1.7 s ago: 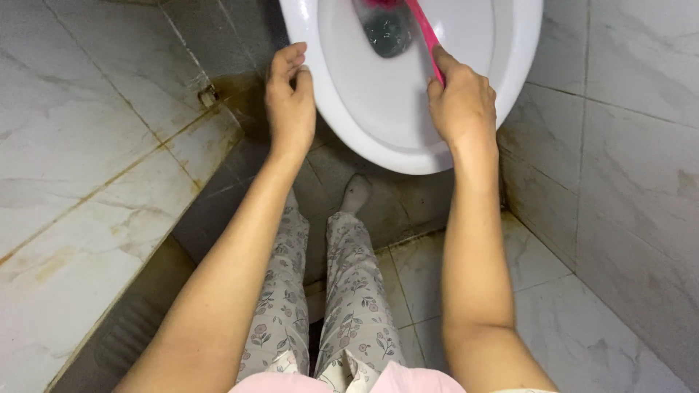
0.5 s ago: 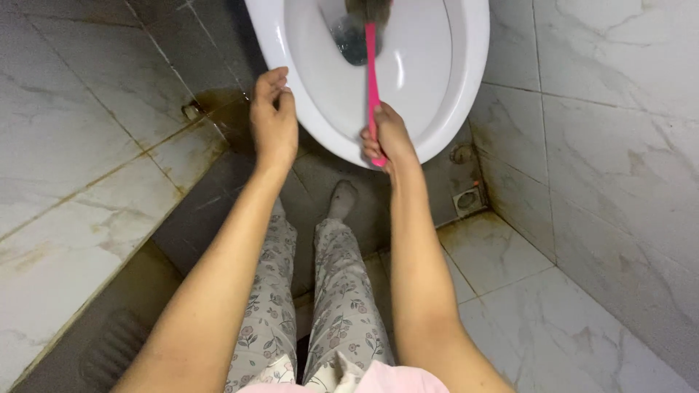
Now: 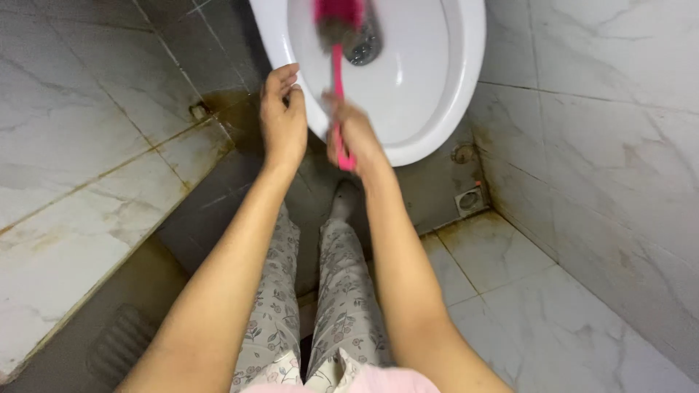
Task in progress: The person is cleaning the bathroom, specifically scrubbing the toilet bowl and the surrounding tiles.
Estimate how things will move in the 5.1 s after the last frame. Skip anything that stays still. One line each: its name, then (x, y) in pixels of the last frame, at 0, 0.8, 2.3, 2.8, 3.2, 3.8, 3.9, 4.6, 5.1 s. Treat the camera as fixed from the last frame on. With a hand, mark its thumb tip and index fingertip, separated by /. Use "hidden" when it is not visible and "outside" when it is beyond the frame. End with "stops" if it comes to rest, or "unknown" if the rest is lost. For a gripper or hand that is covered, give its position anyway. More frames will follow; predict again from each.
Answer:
pink toilet brush: (337, 66) (430, 122) (418, 44) (425, 63) (456, 128) (386, 186) (415, 182) (291, 377) (371, 238)
left hand: (295, 88)/(294, 69) (299, 94)/(299, 74) (308, 96)/(308, 76) (301, 101)/(303, 81) (306, 105)/(308, 85) (295, 112)/(297, 93) (295, 112)/(296, 94) (287, 115)/(289, 93) (282, 143)/(283, 117)
right hand: (339, 104)/(331, 88) (488, 135)/(485, 131) (447, 79)/(433, 33) (448, 113)/(456, 102) (508, 122)/(520, 111) (414, 221)/(413, 199) (428, 218)/(430, 193) (352, 179)/(352, 157) (379, 187)/(391, 180)

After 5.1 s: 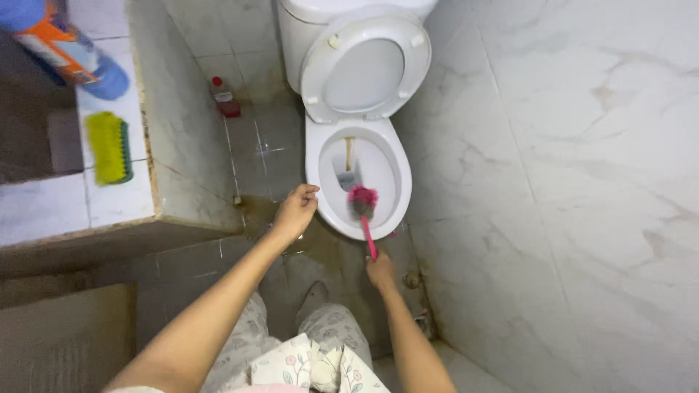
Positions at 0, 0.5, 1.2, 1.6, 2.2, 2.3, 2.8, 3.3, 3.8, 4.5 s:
pink toilet brush: (365, 224) (335, 218) (235, 168) (249, 129) (247, 101) (242, 98) (222, 47) stops
left hand: (316, 198)/(317, 187) (293, 197)/(295, 186) (223, 150)/(224, 143) (232, 125)/(224, 121) (235, 118)/(231, 117) (235, 115)/(230, 113) (238, 117)/(231, 116) (207, 111)/(204, 105) (129, 33)/(127, 17) (16, 39)/(26, 27)
right hand: (367, 257)/(375, 255) (342, 247)/(345, 243) (244, 180)/(241, 184) (254, 142)/(254, 150) (251, 96)/(250, 102) (247, 82)/(252, 88) (250, 94)/(259, 95) (240, 107)/(241, 105) outside (19, 14)/(17, 11)

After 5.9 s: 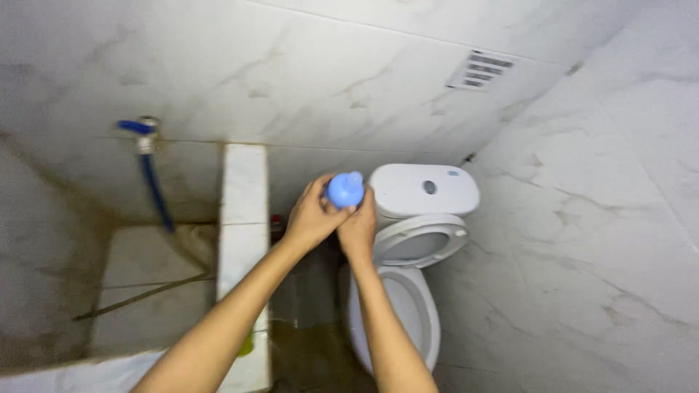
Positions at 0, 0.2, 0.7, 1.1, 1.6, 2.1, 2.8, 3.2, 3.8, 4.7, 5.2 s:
blue cleaner bottle with orange label: (344, 193) (395, 170) (425, 161) (436, 160) (423, 164) stops
blue and beige water hose: (175, 235) (175, 235) (175, 235) (175, 235) (175, 235) (175, 235) (175, 235) (175, 235) (175, 235) (159, 270) (68, 300)
left hand: (351, 209)/(332, 176) (411, 182)/(395, 150) (446, 168)/(434, 142) (454, 170)/(440, 143) (377, 219)/(366, 199) (236, 280)/(227, 265) (203, 330)/(197, 315) (185, 349)/(181, 332) (120, 345)/(118, 326) (78, 318)/(74, 306) (103, 325)/(109, 326)
right hand: (327, 201)/(359, 185) (401, 173)/(418, 162) (443, 166)/(455, 154) (452, 166)/(462, 155) (399, 232)/(416, 218) (299, 282)/(297, 268) (212, 363)/(254, 325) (215, 368)/(253, 337) (160, 328)/(183, 296) (147, 276)/(158, 272) (46, 280)/(47, 292)

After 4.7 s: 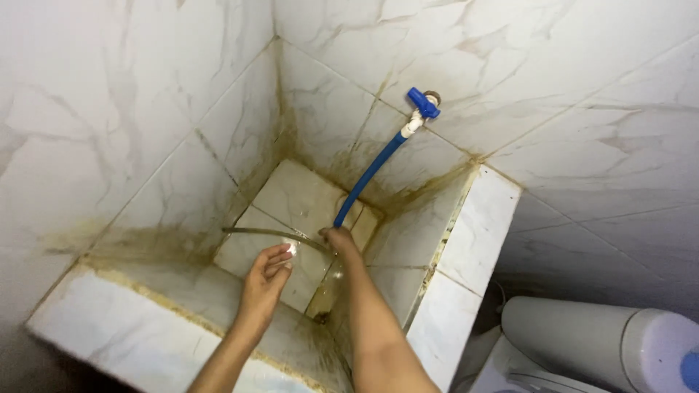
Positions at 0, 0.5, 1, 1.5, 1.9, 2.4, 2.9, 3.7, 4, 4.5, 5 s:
green scrub brush with yellow bristles: (398, 378) (398, 378) (398, 378) (398, 378) (398, 378) (398, 378) (398, 378) (398, 378) (398, 378) outside outside
blue and beige water hose: (332, 234) (302, 260) (288, 293) (216, 377) outside (326, 263) (307, 249) (171, 317) (190, 354) outside outside
blue tap handle: (423, 103) (423, 103) (423, 103) (423, 103) (423, 103) (423, 103) (405, 98) (434, 124) stops
left hand: (287, 268)/(286, 248) (304, 294)/(301, 291) (299, 279)/(291, 296) (235, 274)/(249, 262) (366, 319)/(354, 286) (327, 272)/(336, 252) (298, 264)/(305, 248) (285, 316)/(291, 290) (300, 367)/(303, 335) outside outside
right hand: (321, 232)/(327, 232) (314, 237)/(297, 240) (323, 319)/(310, 310) outside/(351, 349) outside (426, 214)/(421, 210) (390, 89)/(394, 95) (453, 383)/(454, 367) outside outside outside

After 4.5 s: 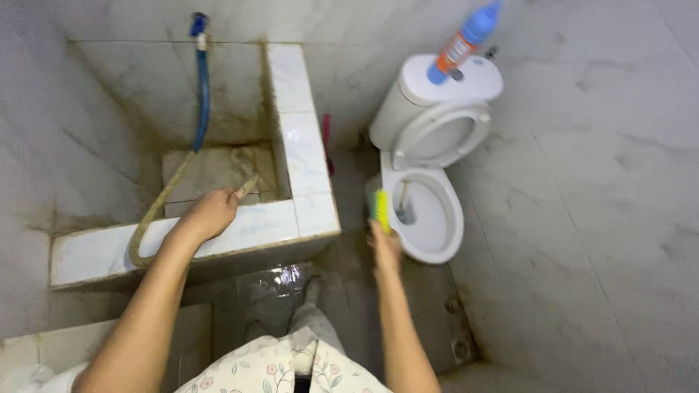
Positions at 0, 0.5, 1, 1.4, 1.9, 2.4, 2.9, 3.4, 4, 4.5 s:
green scrub brush with yellow bristles: (381, 212) (412, 290) (409, 281) (405, 274) (403, 250) (394, 227) (376, 216) (371, 197) (300, 140) (287, 136)
blue and beige water hose: (153, 210) (220, 237) (261, 237) (258, 237) (241, 234) (207, 169) (190, 178) stops
blue tap handle: (198, 24) (198, 24) (198, 24) (198, 24) (198, 24) (198, 24) (198, 24) (201, 47) stops
left hand: (239, 192)/(237, 193) (350, 250)/(346, 247) (383, 279)/(376, 274) (384, 278)/(378, 276) (366, 244)/(362, 238) (237, 171)/(234, 169) (203, 165)/(194, 156) (206, 57)/(199, 57) (187, 61)/(190, 58) (242, 97)/(247, 81)
right hand: (372, 224)/(382, 226) (409, 297)/(433, 295) (402, 289)/(418, 274) (398, 283)/(412, 265) (402, 255)/(419, 250) (400, 229)/(410, 235) (381, 217)/(393, 223) (377, 197)/(393, 199) (304, 136)/(318, 123) (279, 141)/(285, 111)

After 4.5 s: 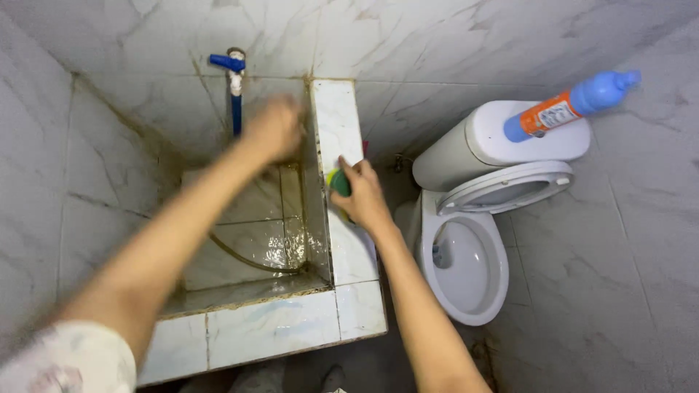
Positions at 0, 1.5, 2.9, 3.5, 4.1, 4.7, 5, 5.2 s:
green scrub brush with yellow bristles: (341, 188) (413, 305) (420, 319) (408, 303) (381, 287) (366, 267) (368, 260) (369, 244)
left hand: (287, 131)/(295, 111) (404, 307)/(409, 277) (404, 352)/(400, 320) (394, 350)/(385, 318) (341, 339)/(328, 307) (316, 308)/(306, 277) (313, 294)/(303, 265) (314, 279)/(304, 251)
right hand: (333, 195)/(342, 159) (430, 289)/(438, 255) (441, 317)/(444, 285) (442, 319)/(444, 285) (402, 308)/(402, 278) (383, 294)/(385, 267) (381, 286)/(385, 261) (378, 273)/(381, 249)

